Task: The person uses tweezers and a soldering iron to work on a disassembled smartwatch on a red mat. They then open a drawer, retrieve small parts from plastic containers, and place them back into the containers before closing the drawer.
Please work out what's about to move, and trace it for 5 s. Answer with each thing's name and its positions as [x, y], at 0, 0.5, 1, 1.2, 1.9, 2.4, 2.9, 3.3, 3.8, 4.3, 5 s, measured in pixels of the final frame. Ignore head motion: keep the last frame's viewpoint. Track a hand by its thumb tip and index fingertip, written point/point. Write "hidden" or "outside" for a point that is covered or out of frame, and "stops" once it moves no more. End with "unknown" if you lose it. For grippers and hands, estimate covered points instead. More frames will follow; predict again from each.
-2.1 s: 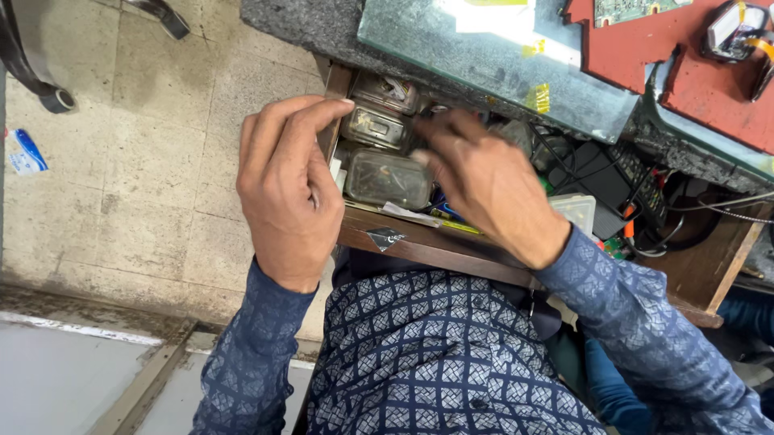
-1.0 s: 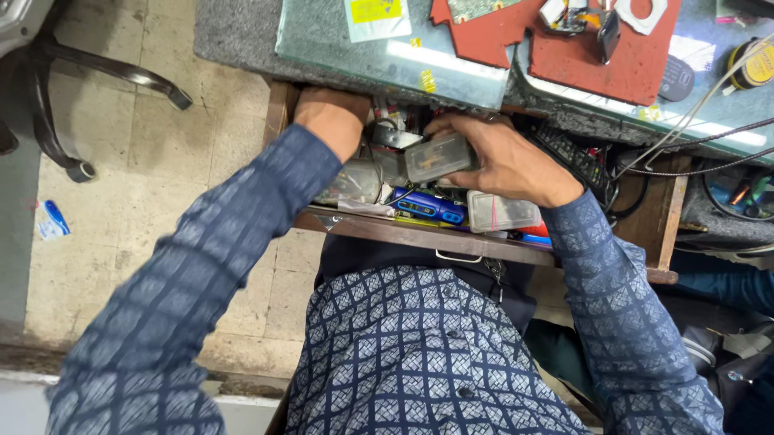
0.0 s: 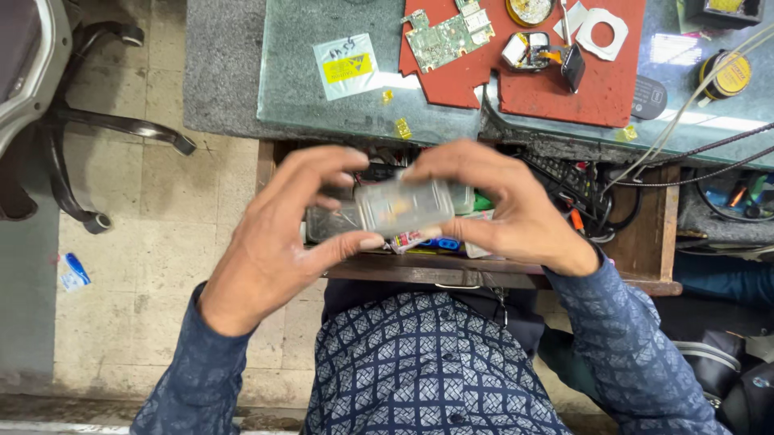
clear plastic box of dark screens and metal parts: [405, 205] [406, 205] [367, 186] [336, 110] [351, 116] [351, 114] [348, 112] [348, 109] [351, 107] [352, 108] [362, 99]
left hand: [375, 242]/[362, 162] [411, 246]/[404, 177] [354, 204]/[371, 165] [323, 150]/[329, 90] [338, 153]/[345, 103] [324, 158]/[343, 103] [317, 158]/[340, 103] [323, 156]/[345, 109] [325, 154]/[345, 109] [334, 156]/[342, 109] [349, 168]/[303, 80]
right hand: [433, 235]/[413, 180] [388, 260]/[402, 208] [407, 213]/[401, 164] [372, 147]/[356, 89] [410, 132]/[373, 95] [406, 132]/[374, 96] [402, 132]/[372, 97] [409, 124]/[371, 91] [412, 120]/[373, 89] [409, 120]/[368, 86] [387, 36]/outside

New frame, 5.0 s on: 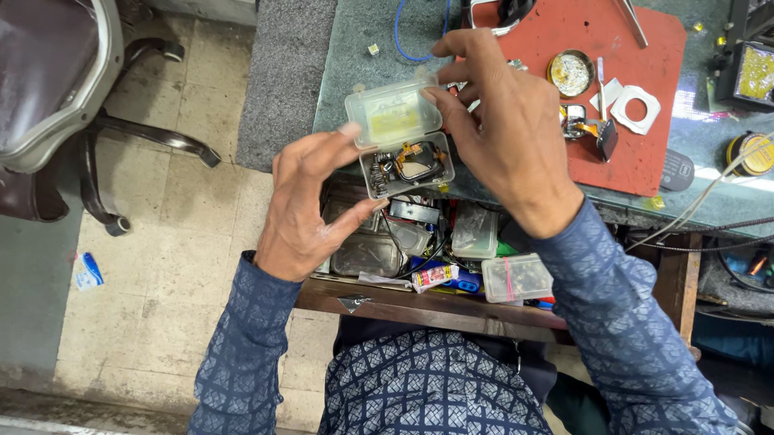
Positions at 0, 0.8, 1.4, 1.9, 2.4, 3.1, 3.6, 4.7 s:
clear plastic box of dark screens and metal parts: [400, 143] [379, 108] [377, 100] [396, 114] [406, 84] stops
black watch screen stack with grey backing: [417, 160] [415, 140] [447, 120] [478, 101] [484, 130] [492, 164] [493, 164] [502, 141]
black watch screen with orange flex cable: hidden hidden hidden [419, 130] [419, 130] [419, 130] [406, 125] [421, 162]
left hand: [382, 206]/[351, 126] [393, 195]/[373, 127] [405, 195]/[386, 131] [415, 206]/[383, 136] [397, 141]/[392, 129] [395, 134]/[381, 126] [385, 146]/[384, 117] [407, 172]/[403, 149]
right hand: [433, 92]/[443, 47] [409, 157]/[426, 118] [421, 142]/[419, 96] [469, 110]/[486, 69] [519, 161]/[517, 131] [491, 186]/[498, 141] [481, 186]/[497, 142] [555, 409]/[538, 382]

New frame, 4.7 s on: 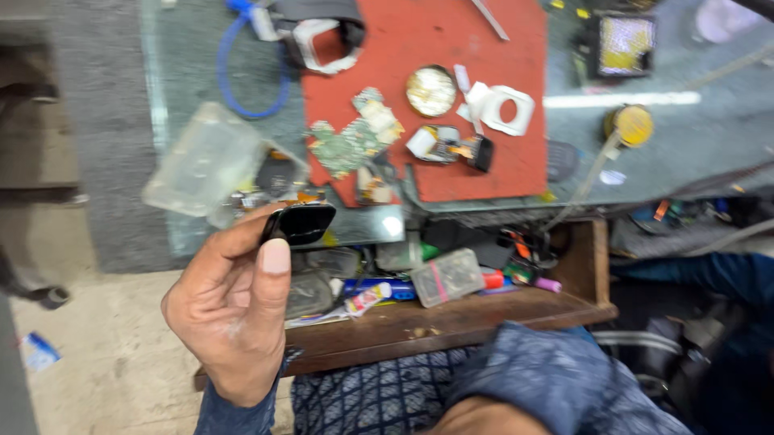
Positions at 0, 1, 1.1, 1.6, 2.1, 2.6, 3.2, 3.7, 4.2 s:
black watch screen with orange flex cable: [300, 222] [368, 252] [368, 250] [411, 284] [418, 279] [406, 265] [354, 288] [341, 282] [353, 279]
left hand: [282, 244]/[277, 212] [347, 267]/[360, 246] [345, 270]/[356, 245] [391, 294]/[399, 273] [411, 297]/[412, 269] [396, 279]/[395, 256] [339, 281]/[366, 268] [349, 273]/[377, 260] [350, 264]/[385, 228]
right hand: outside [393, 354]/[400, 339] [373, 415]/[389, 402] [425, 282]/[432, 267] [439, 272]/[442, 263] [424, 277]/[434, 252] [395, 222]/[407, 199] [397, 216]/[403, 204] [426, 189]/[429, 186]

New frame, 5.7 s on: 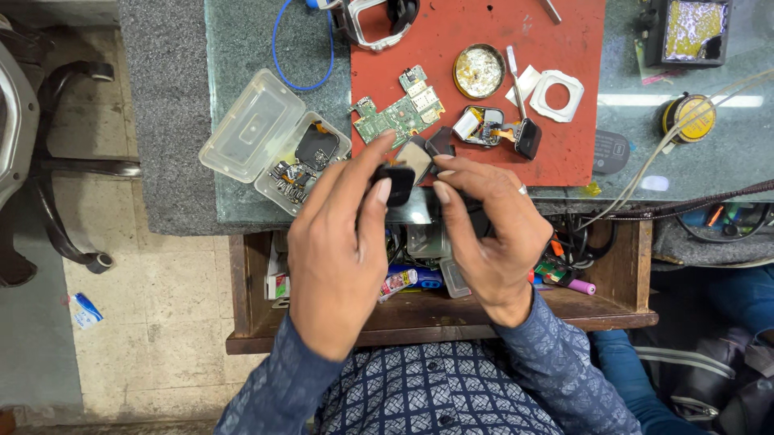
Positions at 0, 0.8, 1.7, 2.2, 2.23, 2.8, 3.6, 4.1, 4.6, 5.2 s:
clear plastic box of dark screens and metal parts: [276, 143] [276, 143] [276, 143] [276, 143] [276, 143] [276, 143] [276, 143] [276, 143] [279, 150] [305, 154]
black watch screen stack with grey backing: [418, 157] [421, 156] [423, 156] [416, 146] [417, 146] [410, 165] [394, 175] [320, 138] [304, 165] hidden
black watch screen with orange flex cable: [393, 185] [408, 183] [421, 170] [414, 171] [413, 171] [405, 173] [394, 180] hidden hidden hidden
left hand: [379, 183]/[384, 137] [414, 197]/[397, 125] [418, 185]/[408, 140] [406, 190]/[404, 148] [407, 190]/[403, 149] [404, 188]/[393, 145] [386, 194]/[378, 148] [309, 203]/[233, 188] [334, 200]/[255, 164] [329, 204]/[290, 164]
right hand: [441, 183]/[450, 176] [436, 201]/[431, 183] [443, 181]/[429, 155] [444, 175]/[421, 143] [444, 176]/[420, 144] [432, 173]/[413, 137] [429, 181]/[402, 152] [364, 143]/[333, 115] [345, 152]/[296, 132] [417, 134]/[372, 125]

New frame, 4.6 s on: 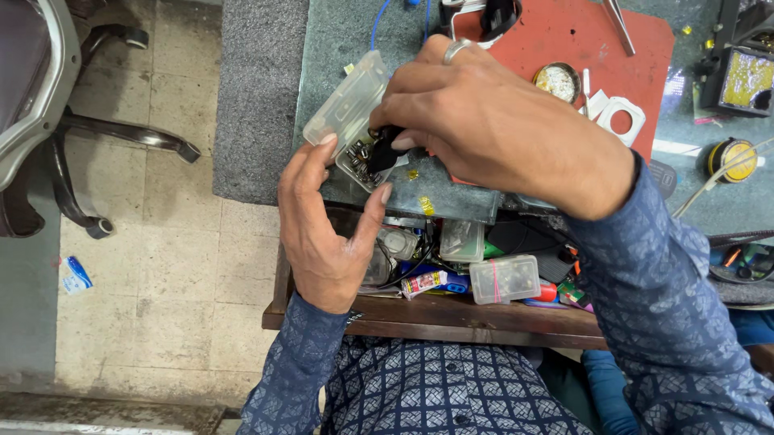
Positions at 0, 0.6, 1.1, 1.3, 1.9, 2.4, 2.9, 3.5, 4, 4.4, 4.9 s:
clear plastic box of dark screens and metal parts: [359, 130] [383, 138] [381, 139] [379, 141] [387, 240] [356, 226] [338, 235] stops
left hand: [386, 190]/[324, 142] [380, 193]/[357, 148] [377, 187]/[367, 151] [368, 186]/[362, 151] [351, 269]/[344, 225] [279, 234]/[276, 209] [301, 231]/[304, 209] [309, 223]/[312, 207] [312, 221]/[314, 205] [313, 226]/[314, 210] [313, 227]/[313, 211]
right hand: [417, 143]/[379, 116] [492, 135]/[455, 120] [440, 164]/[411, 131] [437, 154]/[415, 127] [401, 256]/[395, 182] [366, 240]/[371, 199] [405, 243]/[400, 210] [355, 179]/[357, 162] [318, 135]/[318, 105] [340, 136]/[335, 105] [352, 146]/[339, 116]

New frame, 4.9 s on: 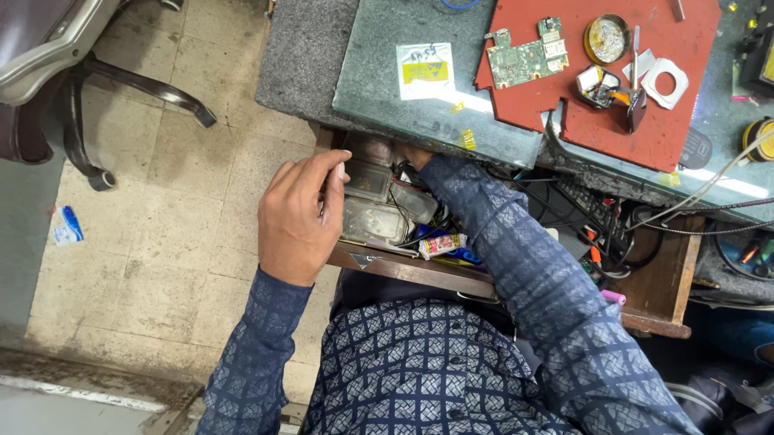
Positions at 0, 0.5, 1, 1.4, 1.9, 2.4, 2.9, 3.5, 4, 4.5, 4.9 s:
clear plastic box with white-backed display: hidden [420, 188] [465, 213] [465, 213] [473, 224] [466, 201] [468, 216] [475, 219] [427, 107] [421, 82] [418, 82]
left hand: [340, 170]/[343, 152] [336, 170]/[339, 150] [425, 214]/[432, 176] [428, 230]/[428, 172] [441, 218]/[470, 181] [442, 219]/[439, 152] [431, 219]/[445, 187] [448, 235]/[453, 182] [404, 155]/[371, 47] [410, 141]/[375, 52] [409, 142]/[374, 44]
right hand: [382, 109]/[373, 79] [444, 210]/[429, 167] [473, 237]/[503, 205] [463, 250]/[498, 202] [507, 241]/[517, 194] [485, 242]/[485, 203] [489, 241]/[486, 204] [491, 238]/[490, 205] [481, 64]/[471, 46] [485, 56]/[502, 42] [449, 116]/[451, 67]

